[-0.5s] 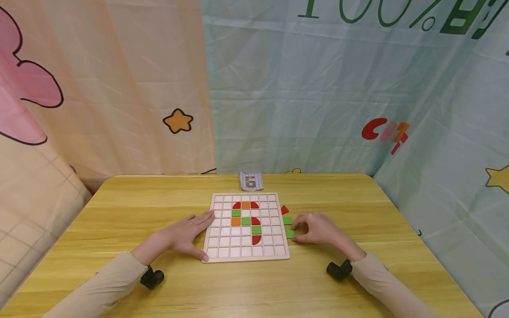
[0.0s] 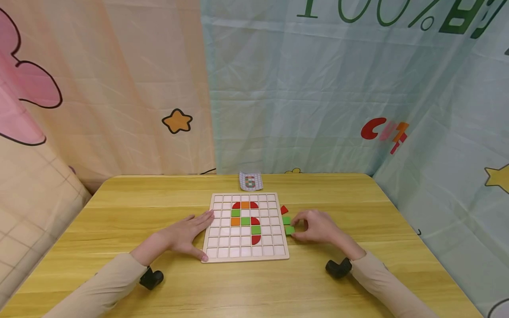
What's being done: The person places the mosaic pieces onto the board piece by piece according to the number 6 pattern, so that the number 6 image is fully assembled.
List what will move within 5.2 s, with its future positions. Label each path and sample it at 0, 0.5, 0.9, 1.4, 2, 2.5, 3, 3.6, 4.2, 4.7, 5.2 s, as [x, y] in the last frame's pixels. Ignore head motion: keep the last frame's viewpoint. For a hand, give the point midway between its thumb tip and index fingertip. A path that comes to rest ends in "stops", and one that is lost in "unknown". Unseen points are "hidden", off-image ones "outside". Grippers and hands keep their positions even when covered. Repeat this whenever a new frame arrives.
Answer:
green square mosaic tile: [289, 230] [280, 229] [271, 230] [257, 233] [247, 237] stops
right hand: [289, 233] [280, 232] [270, 234] [257, 238] [246, 241] [245, 243] [245, 244] [248, 239] [270, 221] [281, 213] [281, 210]

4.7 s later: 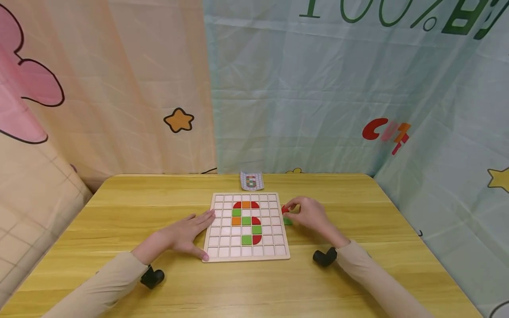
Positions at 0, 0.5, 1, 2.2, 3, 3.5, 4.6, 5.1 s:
red quarter-circle mosaic tile: [285, 209] [285, 209] [286, 209] [287, 209] [279, 214] [267, 221] [241, 236] [238, 239]
right hand: [282, 213] [282, 210] [284, 210] [287, 212] [278, 218] [266, 226] [240, 241] [236, 243]

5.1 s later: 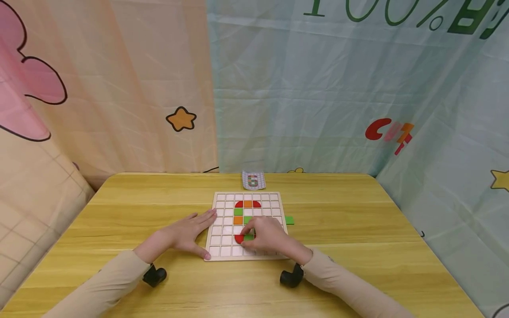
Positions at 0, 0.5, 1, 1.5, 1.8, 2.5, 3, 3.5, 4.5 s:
right hand: [238, 242] [236, 243] [236, 242] [236, 241] [236, 242] [256, 228] [278, 223] [288, 222] [291, 223]

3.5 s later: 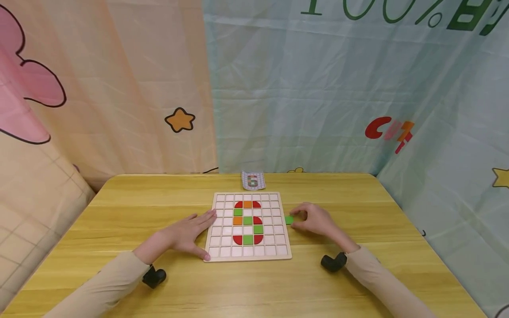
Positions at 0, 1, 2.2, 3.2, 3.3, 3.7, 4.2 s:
green square mosaic tile: [289, 220] [290, 220] [266, 218] [244, 227] [243, 228] [238, 229] hidden
right hand: [288, 222] [291, 223] [266, 222] [242, 230] [241, 230] [238, 231] unknown

